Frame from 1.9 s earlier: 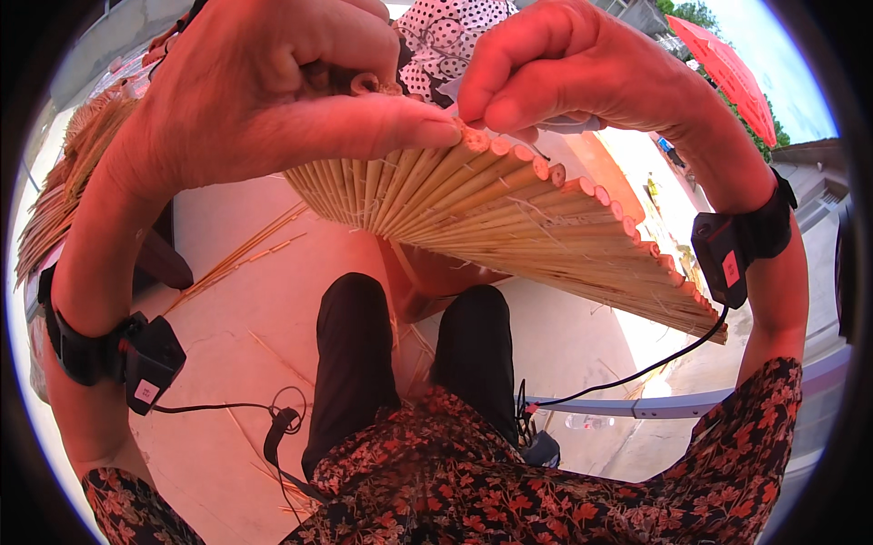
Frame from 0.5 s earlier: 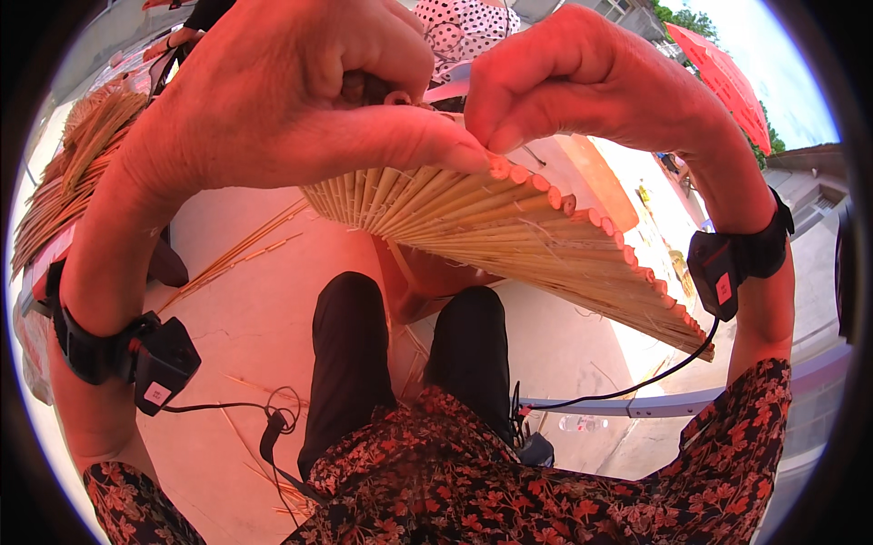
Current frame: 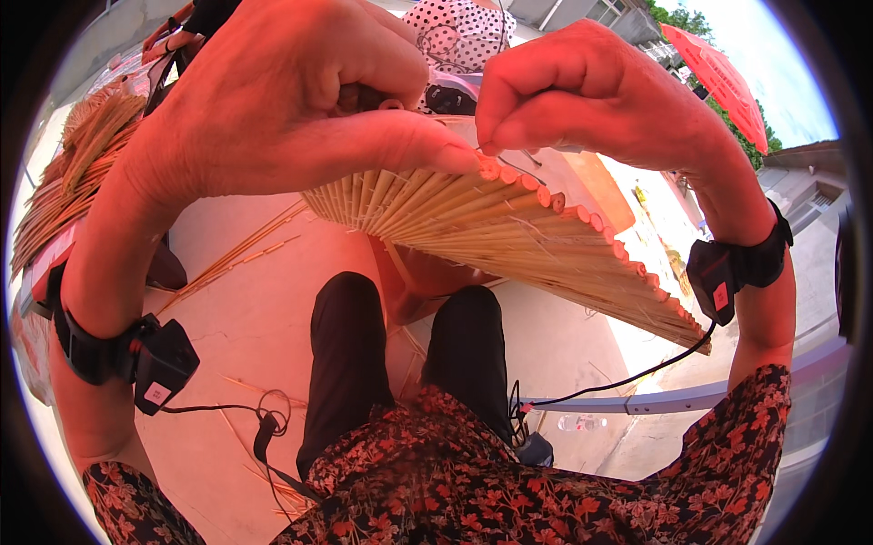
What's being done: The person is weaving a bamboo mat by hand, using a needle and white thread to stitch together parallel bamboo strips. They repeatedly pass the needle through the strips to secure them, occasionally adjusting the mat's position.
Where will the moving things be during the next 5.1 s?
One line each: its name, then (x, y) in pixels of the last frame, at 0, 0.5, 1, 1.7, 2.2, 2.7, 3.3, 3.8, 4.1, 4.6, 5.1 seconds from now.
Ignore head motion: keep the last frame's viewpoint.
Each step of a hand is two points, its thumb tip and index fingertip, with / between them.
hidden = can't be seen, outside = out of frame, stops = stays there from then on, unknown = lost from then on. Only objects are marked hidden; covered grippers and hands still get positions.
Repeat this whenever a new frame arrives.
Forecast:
bamboo strip mat: (484, 229) (485, 216) (509, 269) (502, 266) (501, 264) (499, 249) (514, 272) (485, 289) (414, 328) (371, 335) (364, 343)
sewing needle: hidden hidden hidden hidden hidden hidden hidden (514, 281) (441, 393) (402, 425) (387, 439)
white thread: hidden hidden hidden hidden hidden hidden hidden (415, 199) (300, 280) (282, 308) (273, 313)
small pale lilac cloth: (457, 84) (460, 112) (463, 144) (458, 103) (457, 107) (478, 112) (483, 132) (519, 186) (472, 231) (407, 268) (393, 284)
left hand: (436, 174)/(385, 117) (450, 144)/(395, 100) (421, 250)/(372, 167) (430, 230)/(381, 160) (441, 220)/(397, 155) (472, 189)/(377, 141) (466, 250)/(420, 165) (391, 357)/(341, 240) (376, 462)/(299, 344) (359, 480)/(276, 350) (351, 472)/(264, 373)
right hand: (508, 131)/(506, 143) (513, 124)/(500, 136) (536, 186)/(495, 199) (511, 173)/(474, 183) (504, 179)/(474, 182) (526, 159)/(492, 164) (544, 188)/(511, 190) (563, 264)/(542, 261) (498, 335)/(507, 335) (454, 392)/(448, 387) (467, 414)/(457, 414)

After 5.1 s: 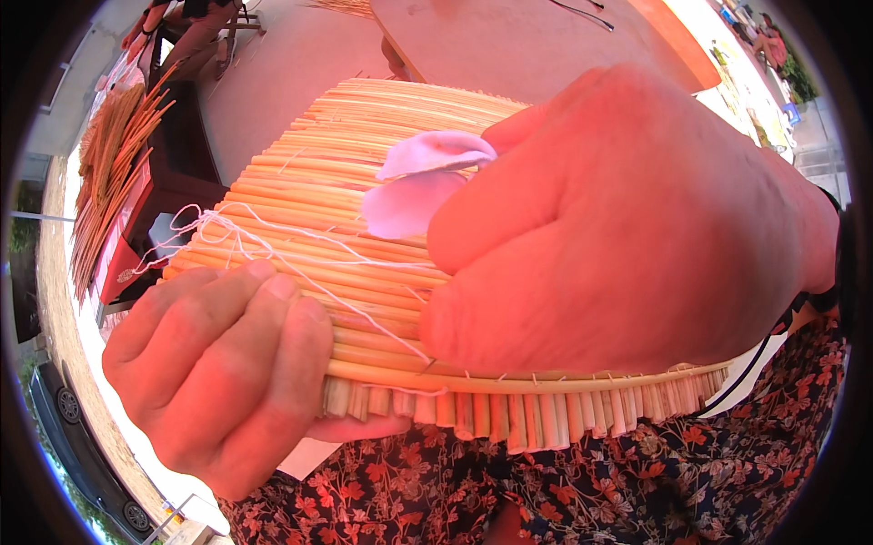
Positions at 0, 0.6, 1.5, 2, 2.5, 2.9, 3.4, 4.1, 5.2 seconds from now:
bamboo strip mat: (402, 252) (465, 257) (547, 247) (556, 238) (584, 206) (589, 264) (499, 263) (489, 258) (502, 252)
sewing needle: (428, 365) (440, 215) hidden hidden hidden hidden (550, 268) (504, 355) (521, 335)
white thread: (286, 252) hidden hidden hidden hidden hidden (427, 199) (400, 265) (452, 261)
small pale lilac cloth: (420, 180) (380, 58) (522, 76) (539, 75) (546, 28) (561, 92) (560, 180) (544, 250) (546, 243)
left hand: (402, 395)/(293, 314) (378, 312)/(296, 183) (491, 171)/(371, 124) (521, 160)/(384, 109) (506, 152)/(450, 78) (450, 188)/(446, 165) (389, 331)/(413, 275) (396, 336)/(418, 306) (398, 344)/(430, 294)
right hand: (523, 331)/(510, 335) (532, 214)/(509, 221) (587, 131)/(586, 128) (587, 132)/(591, 121) (605, 90)/(598, 95) (597, 203)/(598, 199) (600, 259)/(578, 264) (565, 344)/(534, 341) (574, 337)/(552, 334)

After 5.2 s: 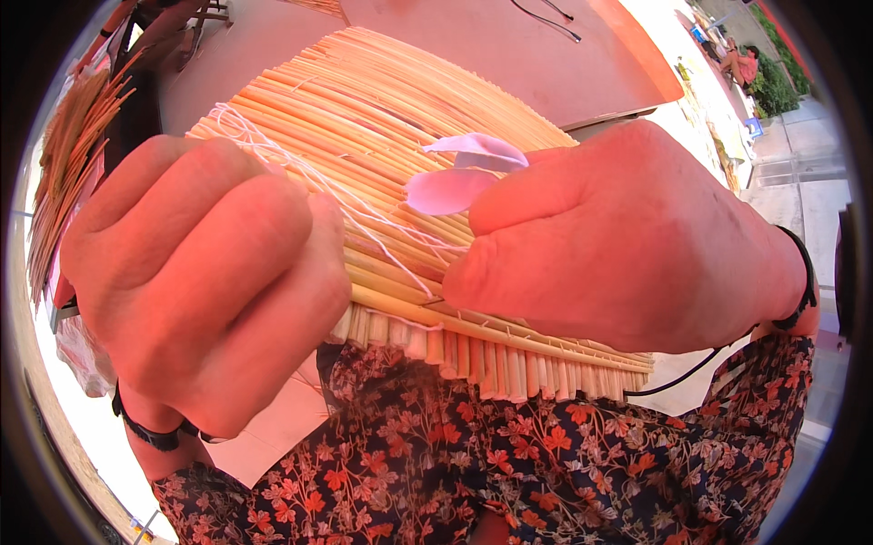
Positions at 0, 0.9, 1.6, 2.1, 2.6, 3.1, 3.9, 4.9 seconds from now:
bamboo strip mat: (396, 177) (550, 121) (521, 141) (526, 129) (529, 122) (537, 148) (423, 113) (418, 97)
sewing needle: (432, 302) (529, 72) (530, 79) (530, 83) hidden hidden hidden hidden
white thread: (334, 198) hidden hidden hidden hidden (124, 88) (400, 160) (428, 169)
small pale lilac cloth: (461, 173) (527, 18) (506, 36) (508, 22) (488, 9) (502, 3) (463, 90) (461, 53)
left hand: (265, 310)/(287, 222) (398, 40)/outside (389, 32)/outside (417, 53)/outside (410, 41)/outside (365, 86)/(335, 26) (340, 184)/(307, 118) (344, 147)/(311, 100)
right hand: (511, 305)/(477, 300) (570, 64)/(545, 68) (550, 108)/(560, 95) (564, 77)/(571, 77) (546, 71)/(553, 70) (534, 100)/(529, 86) (486, 217)/(497, 195) (466, 211)/(411, 95)

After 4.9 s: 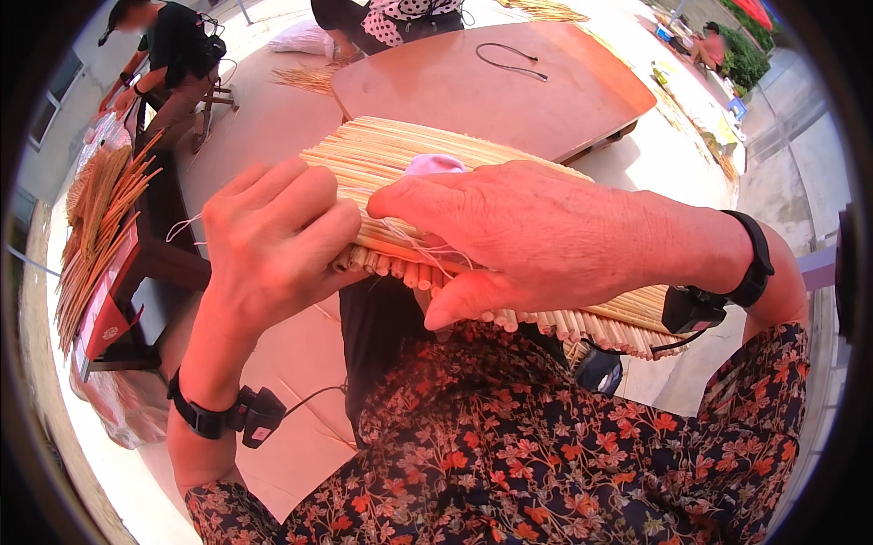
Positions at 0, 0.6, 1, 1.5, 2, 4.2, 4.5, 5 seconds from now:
bamboo strip mat: (409, 204) (411, 144) (473, 169) (474, 180) (478, 181) (460, 195) (451, 197) (451, 197)
white thread: (430, 249) (397, 181) (397, 181) (442, 246) (441, 252) (493, 309) (499, 312) (447, 298)
small pale lilac cloth: (435, 166) (544, 52) (479, 234) (444, 321) (442, 326) (603, 323) (571, 327) (474, 335)
left hand: (359, 247)/(329, 220) (372, 211)/(355, 203) (408, 270)/(405, 257) (398, 296)/(410, 249) (402, 300)/(409, 249) (413, 269)/(410, 256) (435, 282)/(437, 272) (406, 389)/(417, 384)
right hand: (454, 292)/(403, 206) (538, 217)/(523, 187) (446, 280)/(434, 274) (429, 289)/(427, 256) (420, 298)/(419, 265) (583, 353)/(587, 353) (611, 396)/(615, 398) (466, 314)/(468, 323)

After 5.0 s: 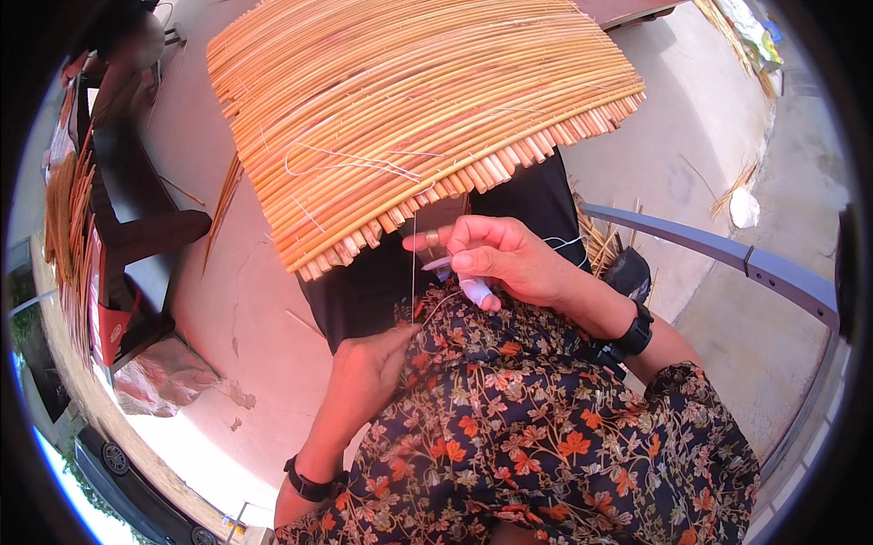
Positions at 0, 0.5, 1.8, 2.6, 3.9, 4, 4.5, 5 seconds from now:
bamboo strip mat: (409, 102) (409, 102) (409, 102) (452, 47) hidden hidden hidden outside
sewing needle: hidden hidden (447, 229) hidden hidden hidden hidden outside
white thread: (415, 279) (424, 318) (433, 253) (425, 257) (203, 126) (200, 132) (201, 104) (566, 290)
small pale lilac cloth: (471, 283) (454, 253) (447, 229) (468, 191) hidden hidden hidden hidden
left hand: (399, 337)/(412, 327) (339, 313)/(339, 302) (421, 311)/(435, 280) (379, 194)/(386, 149) unknown
right hand: (459, 255)/(462, 266) (451, 309)/(459, 307) (466, 225)/(463, 232) (489, 178)/(483, 189) outside outside unknown

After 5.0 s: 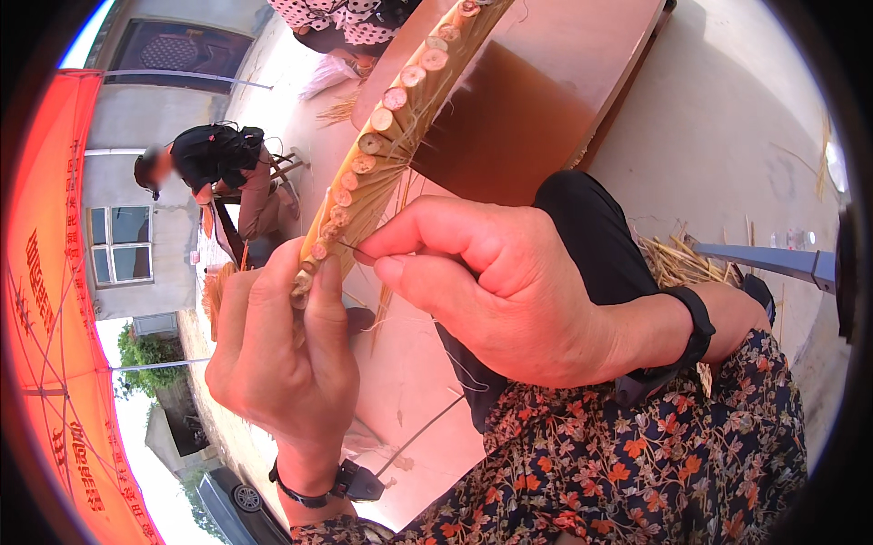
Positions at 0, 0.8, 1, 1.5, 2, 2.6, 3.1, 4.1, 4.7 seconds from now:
bamboo strip mat: (389, 143) (511, 188) (512, 207) (505, 219) (503, 222) (493, 211) (473, 187) (322, 191) (326, 190)
sewing needle: (349, 247) hidden hidden hidden hidden hidden (492, 325) (299, 294) (308, 298)
white thread: (464, 371) hidden hidden hidden hidden hidden (490, 364) hidden hidden
small pale lilac cloth: hidden (547, 353) (558, 355) (563, 362) (554, 363) (542, 364) (538, 371) hidden hidden
left hand: (320, 266)/(296, 242) (476, 344)/(442, 312) (475, 348)/(459, 320) (492, 357)/(477, 328) (483, 358)/(472, 328) (469, 353)/(452, 325) (409, 319)/(374, 301) (285, 309)/(271, 300) (292, 311)/(273, 302)
right hand: (392, 266)/(375, 256) (523, 316)/(506, 312) (543, 325)/(524, 320) (550, 333)/(527, 307) (539, 346)/(516, 304) (527, 339)/(507, 322) (512, 337)/(512, 345) (355, 313)/(335, 311) (353, 315)/(328, 297)

